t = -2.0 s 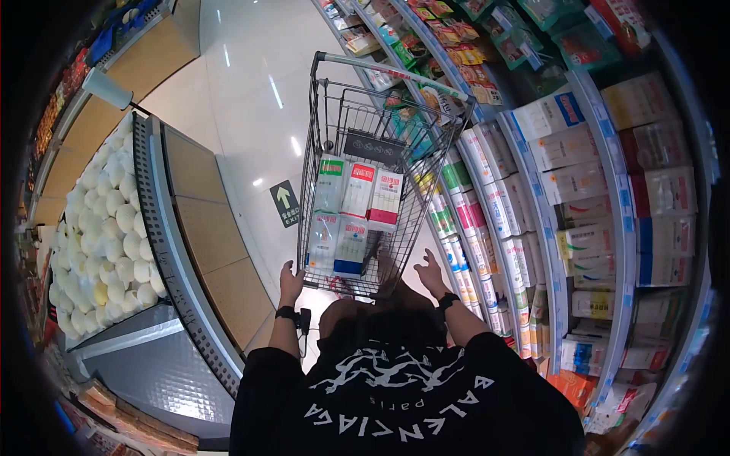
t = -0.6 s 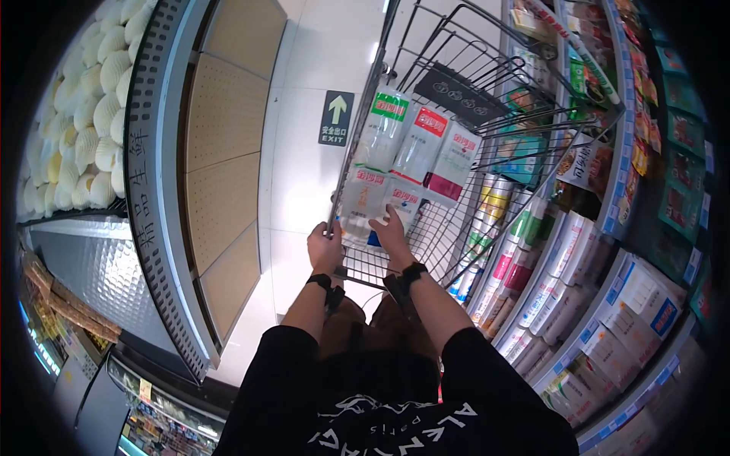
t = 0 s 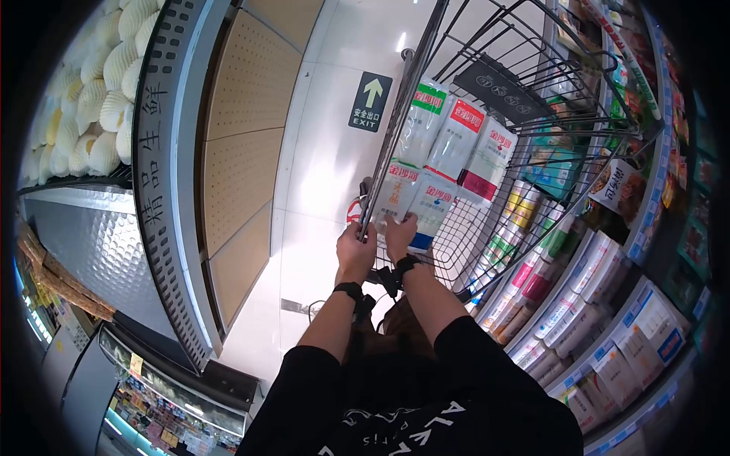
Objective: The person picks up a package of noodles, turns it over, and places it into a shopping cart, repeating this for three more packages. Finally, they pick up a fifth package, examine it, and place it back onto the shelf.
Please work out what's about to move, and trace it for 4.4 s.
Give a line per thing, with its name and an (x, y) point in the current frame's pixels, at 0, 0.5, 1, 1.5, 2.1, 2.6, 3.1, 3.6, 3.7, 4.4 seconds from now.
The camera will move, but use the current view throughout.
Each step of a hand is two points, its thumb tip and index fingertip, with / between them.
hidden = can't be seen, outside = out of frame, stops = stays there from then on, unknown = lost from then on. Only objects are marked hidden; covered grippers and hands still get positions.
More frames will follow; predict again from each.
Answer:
white noodle package with orange lettering: (395, 196) (395, 196) (400, 208) (493, 375) outside outside outside outside outside outside
metal wire shopping cart: (468, 160) (464, 166) (460, 167) (487, 150) stops
left hand: (371, 224)/(365, 235) (366, 229)/(361, 241) (369, 230)/(364, 237) (357, 266)/(348, 240) outside outside outside outside outside outside
right hand: (389, 215)/(405, 214) (396, 220)/(402, 223) (387, 221)/(395, 212) (480, 403)/(495, 383) outside outside outside outside outside outside

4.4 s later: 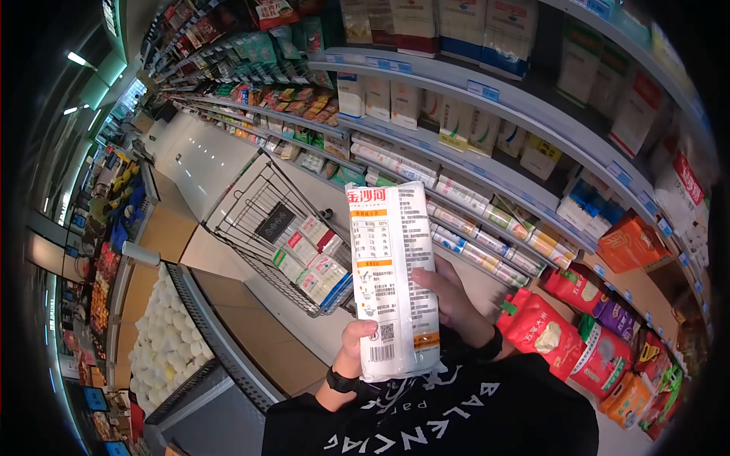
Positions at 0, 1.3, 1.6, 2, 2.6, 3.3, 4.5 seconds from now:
white noodle package with orange lettering: (392, 280) (400, 300) (386, 290) (404, 265) (381, 229) (330, 231) (395, 110)
left hand: (363, 327)/(397, 292) (399, 350)/(413, 313) (414, 332)/(406, 297) (418, 321)/(371, 271) (373, 278)/(376, 261) (312, 234)/(312, 218) (331, 258)/(325, 258)
right hand: (414, 268)/(399, 256) (412, 307)/(407, 276) (400, 323)/(405, 263) (394, 292)/(394, 264) (380, 233)/(376, 219) (317, 228)/(317, 214) (394, 105)/(403, 105)

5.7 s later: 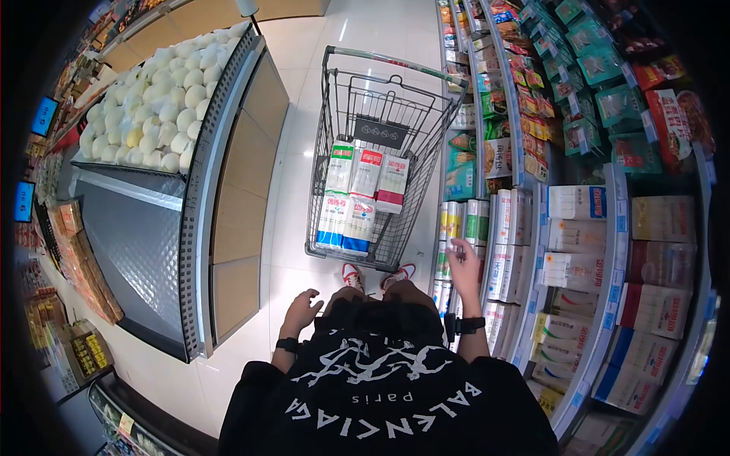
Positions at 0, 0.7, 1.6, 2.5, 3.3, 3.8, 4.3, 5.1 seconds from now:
white noodle package with blue band: (358, 225) (358, 225) (355, 223) (392, 298) (399, 451) outside (381, 452) outside
metal wire shopping cart: (374, 165) (372, 166) (368, 161) (362, 175) (366, 233) (354, 257) outside outside
left hand: (323, 303)/(317, 294) (321, 184)/(316, 185) (313, 189)/(312, 186) (320, 254)/(322, 238) (276, 208)/(281, 213) (293, 250)/(293, 263) (356, 443)/(371, 432) outside/(394, 445)
right hand: (449, 252)/(453, 242) (365, 231)/(375, 221) (353, 226)/(359, 223) (379, 308)/(403, 309) outside outside outside outside

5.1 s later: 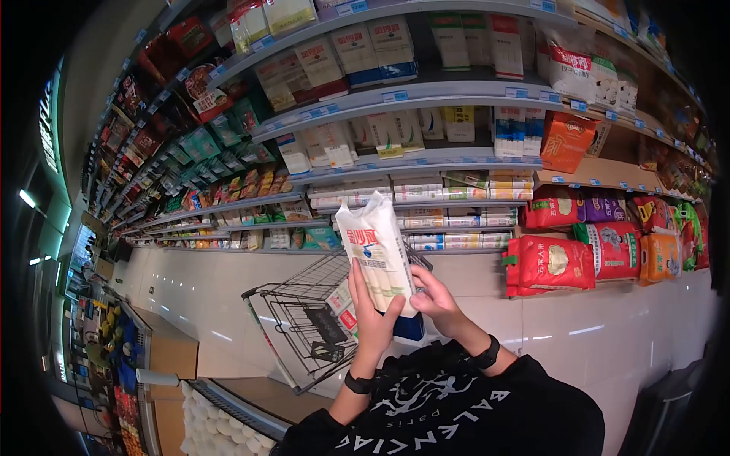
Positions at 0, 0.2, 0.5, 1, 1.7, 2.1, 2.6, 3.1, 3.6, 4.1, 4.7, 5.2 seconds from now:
white noodle package with blue band: (380, 264) (354, 284) (347, 291) (355, 297) (373, 296) (404, 287) (481, 266) (525, 241) (544, 198) (448, 83) (400, 47) (395, 57)
right hand: (412, 290)/(403, 266) (402, 339)/(383, 325) (384, 347)/(370, 337) (390, 329)/(379, 302) (401, 348)/(388, 308) (421, 369)/(427, 283) (503, 286)/(489, 249) (535, 253)/(527, 236) (533, 221)/(520, 221) (463, 88)/(460, 84) (412, 38)/(410, 41) (405, 49)/(405, 50)

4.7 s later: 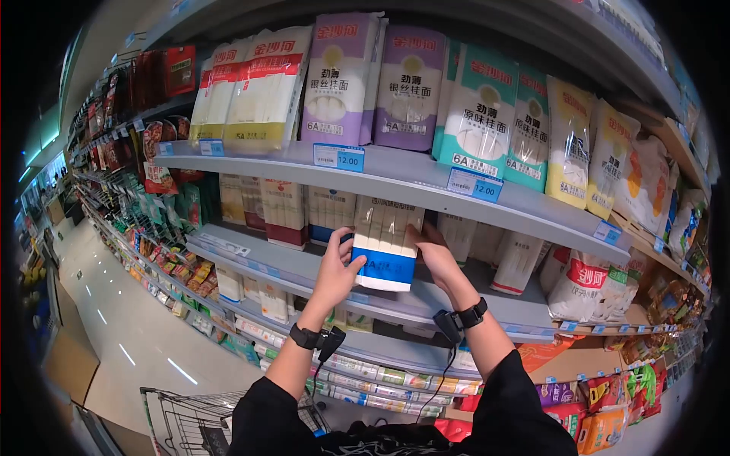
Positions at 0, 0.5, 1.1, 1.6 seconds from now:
left hand: (367, 260)/(356, 232) (357, 251)/(347, 220) (337, 313)/(331, 300) (321, 450)/(313, 440)
right hand: (410, 229)/(406, 225) (395, 228)/(395, 224) (412, 257)/(417, 250) (386, 391)/(382, 381)

